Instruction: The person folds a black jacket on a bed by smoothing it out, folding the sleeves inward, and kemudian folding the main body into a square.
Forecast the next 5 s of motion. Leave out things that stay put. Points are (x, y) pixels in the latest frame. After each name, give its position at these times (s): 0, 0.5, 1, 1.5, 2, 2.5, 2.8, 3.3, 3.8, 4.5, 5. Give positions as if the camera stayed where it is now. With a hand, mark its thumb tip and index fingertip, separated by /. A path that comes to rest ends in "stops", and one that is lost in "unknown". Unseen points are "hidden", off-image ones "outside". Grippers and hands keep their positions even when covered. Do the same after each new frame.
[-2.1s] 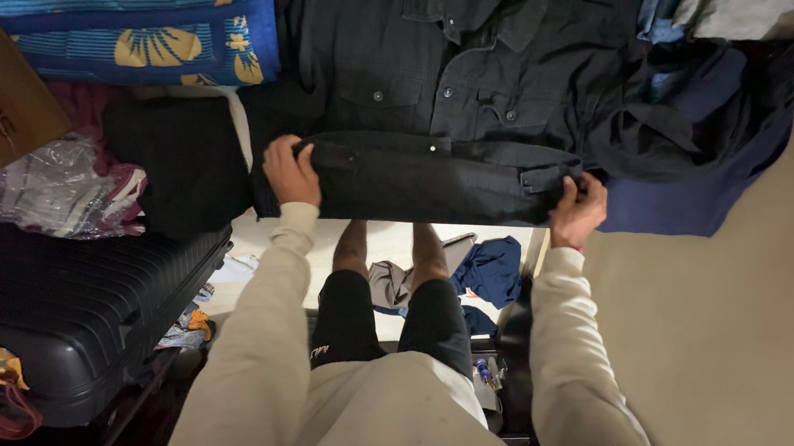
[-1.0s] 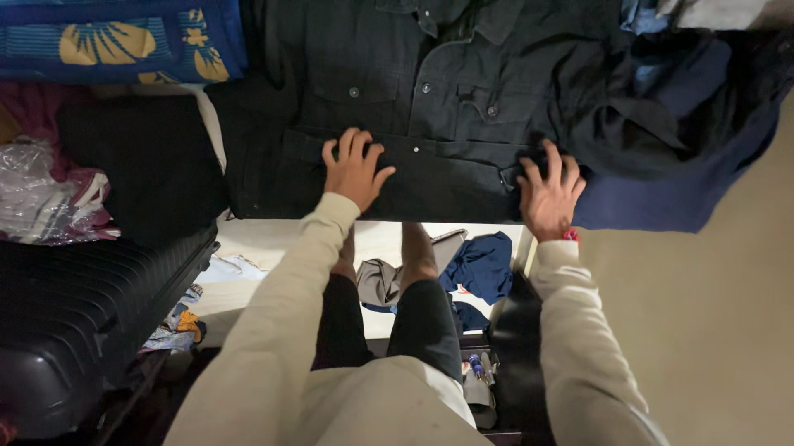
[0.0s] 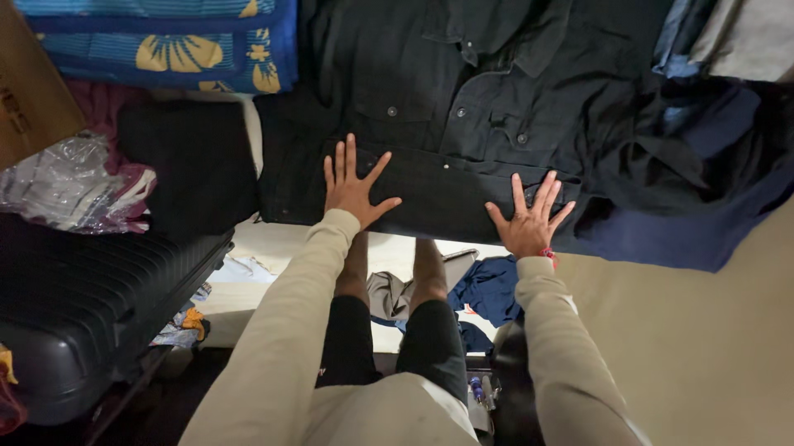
black jacket: (457, 114) (431, 87) (380, 68) (390, 76) (389, 97) (404, 109) (400, 109) (398, 118) (404, 129) (397, 138) (394, 143)
left hand: (398, 202)/(387, 153) (260, 143)/(227, 117) (238, 146)/(230, 131) (287, 202)/(290, 178) (265, 130)/(250, 103) (238, 122)/(232, 120) (243, 130)/(230, 111) (242, 146)/(235, 143) (285, 18)/outside (310, 111)/(273, 30) (349, 131)/(326, 84)
right hand: (487, 206)/(516, 173) (460, 172)/(467, 149) (292, 132)/(296, 115) (371, 136)/(361, 133) (280, 210)/(313, 182) (428, 183)/(422, 182) (426, 195)/(441, 188) (440, 213)/(454, 202) (343, 214)/(351, 178) (387, 218)/(416, 189) (411, 226)/(438, 197)

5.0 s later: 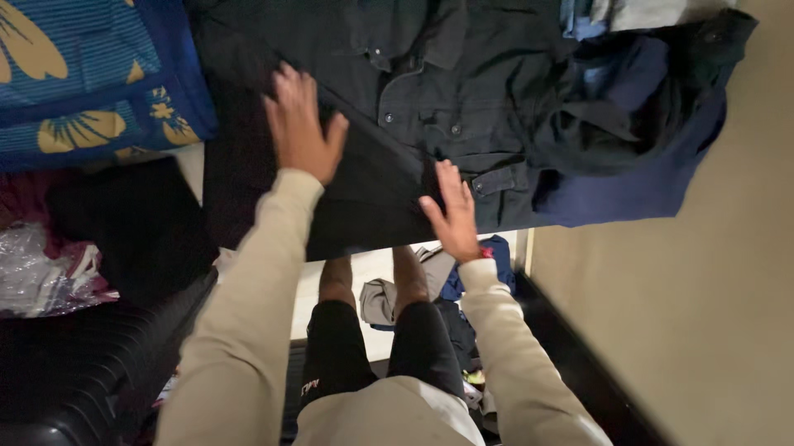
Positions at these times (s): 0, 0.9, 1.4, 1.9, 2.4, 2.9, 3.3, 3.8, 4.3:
black jacket: (387, 119) (373, 117) (368, 91) (366, 91) (363, 91) (376, 95) (369, 105) (360, 103) (389, 77)
left hand: (340, 120)/(305, 79) (378, 146)/(372, 131) (354, 187)/(335, 157) (332, 162)/(322, 156) (497, 34)/(481, 31) (470, 55)/(449, 39) (370, 157)/(359, 158) (361, 155)/(332, 152) (357, 144)/(329, 142)
right hand: (426, 198)/(446, 162) (658, 119)/(671, 119) (485, 180)/(487, 166) (501, 149)/(509, 141) (506, 151)/(508, 145) (503, 146)/(506, 126) (464, 146)/(500, 106) (464, 136)/(498, 87) (482, 46)/outside

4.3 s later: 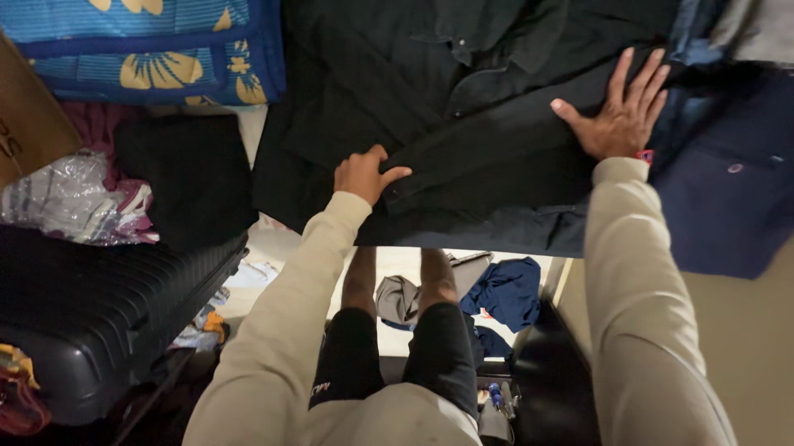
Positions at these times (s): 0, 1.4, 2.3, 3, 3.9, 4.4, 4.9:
black jacket: (457, 114) (463, 135) (461, 137) (447, 141) (452, 151) (438, 147) (435, 145)
left hand: (410, 170)/(382, 160) (320, 170)/(292, 146) (308, 165)/(302, 154) (307, 174)/(301, 158) (356, 61)/(348, 51) (372, 167)/(357, 162) (364, 177)/(344, 159)
right hand: (552, 106)/(634, 48) (417, 238)/(428, 195) (470, 235)/(472, 229) (502, 229)/(505, 236) (506, 233)/(502, 245) (501, 231)/(499, 243) (554, 214)/(553, 207)

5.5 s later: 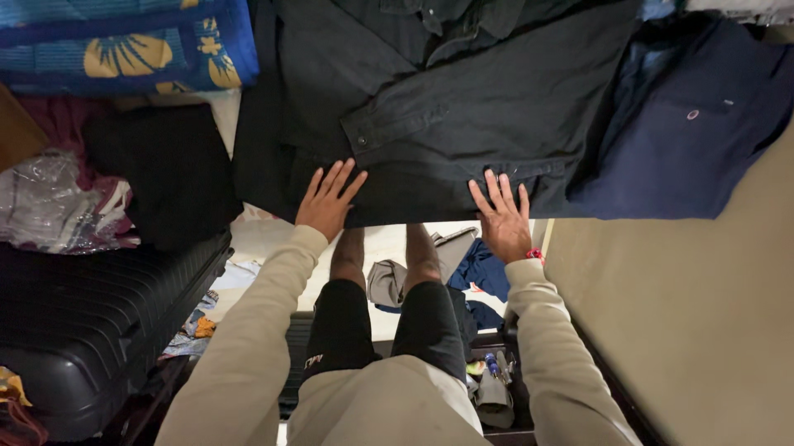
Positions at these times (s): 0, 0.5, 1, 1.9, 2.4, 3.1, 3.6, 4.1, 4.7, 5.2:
black jacket: (439, 97) (433, 96) (427, 118) (441, 48) (448, 49) (441, 48) (454, 59) (429, 46) (427, 32) (446, 42)
left hand: (352, 207)/(365, 172) (357, 180)/(373, 141) (345, 237)/(365, 198) (356, 68)/(325, 11) (358, 68)/outside (412, 87)/(387, 20) (389, 93)/(348, 25) (361, 61)/(275, 2) (331, 96)/(292, 43) (310, 123)/(303, 132)
right hand: (477, 214)/(471, 183) (496, 206)/(491, 151) (508, 247)/(492, 206) (531, 55)/(571, 6) (534, 57)/(575, 7) (463, 79)/(483, 25) (547, 75)/(615, 23) (508, 42)/outside (465, 29)/outside (383, 85)/(404, 25)

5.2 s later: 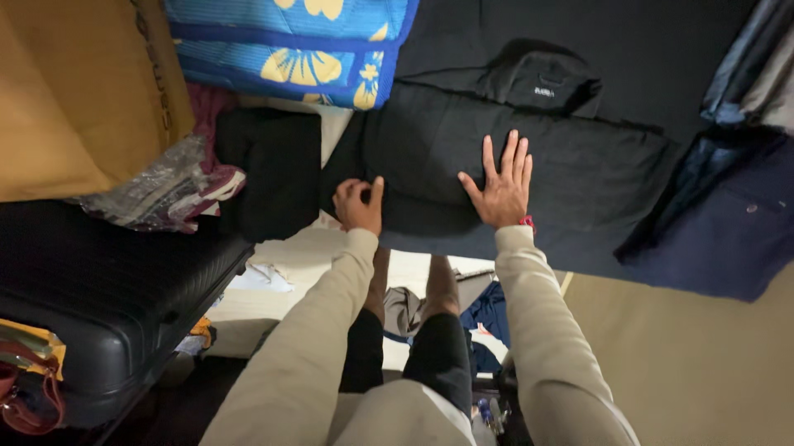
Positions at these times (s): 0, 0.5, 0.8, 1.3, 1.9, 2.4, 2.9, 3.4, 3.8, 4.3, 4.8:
black jacket: (516, 156) (510, 157) (509, 156) (540, 164) (540, 159) (536, 166) (528, 166) (517, 174) (515, 161) (566, 163) (583, 167)
left hand: (384, 189)/(373, 193) (375, 189)/(360, 178) (366, 182)/(360, 184) (448, 225)/(434, 223) (494, 232)/(507, 196) (481, 202)/(479, 138) (476, 207)/(477, 144) (469, 211)/(470, 151) (446, 191)/(417, 162) (535, 209)/(504, 174) (537, 185)/(516, 174)
right hand: (460, 176)/(488, 138) (459, 182)/(481, 143) (462, 183)/(483, 146) (464, 188)/(489, 146) (515, 174)/(562, 140) (496, 176)/(504, 148) (469, 191)/(481, 158) (465, 201)/(475, 169) (466, 189)/(480, 156) (518, 194)/(554, 170) (609, 212)/(625, 196)

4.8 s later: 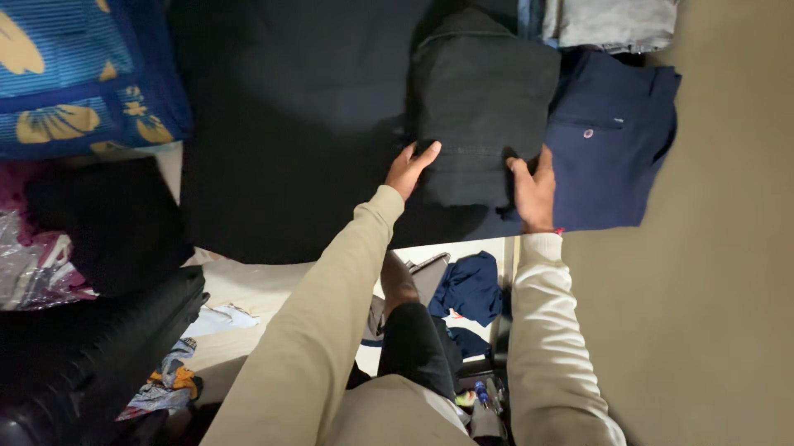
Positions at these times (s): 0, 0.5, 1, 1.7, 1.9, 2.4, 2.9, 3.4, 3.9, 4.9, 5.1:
black jacket: (480, 116) (432, 149) (442, 154) (443, 149) (447, 141) (439, 149) (431, 143) (427, 135) (422, 142) (427, 153) (445, 138)
left hand: (435, 149)/(424, 141) (403, 180)/(375, 145) (421, 167)/(379, 99) (428, 238)/(381, 179) (410, 223)/(389, 172) (407, 241)/(405, 185) (417, 219)/(415, 136) (415, 217)/(424, 142) (412, 210)/(409, 135) (370, 179)/(370, 145) (383, 171)/(387, 130)
right hand: (515, 160)/(532, 137) (478, 200)/(478, 164) (486, 195)/(483, 155) (430, 175)/(442, 138) (431, 187)/(450, 143) (421, 201)/(433, 161) (412, 210)/(429, 158) (412, 204)/(426, 153) (508, 152)/(496, 135) (487, 178)/(471, 169) (508, 166)/(493, 155)

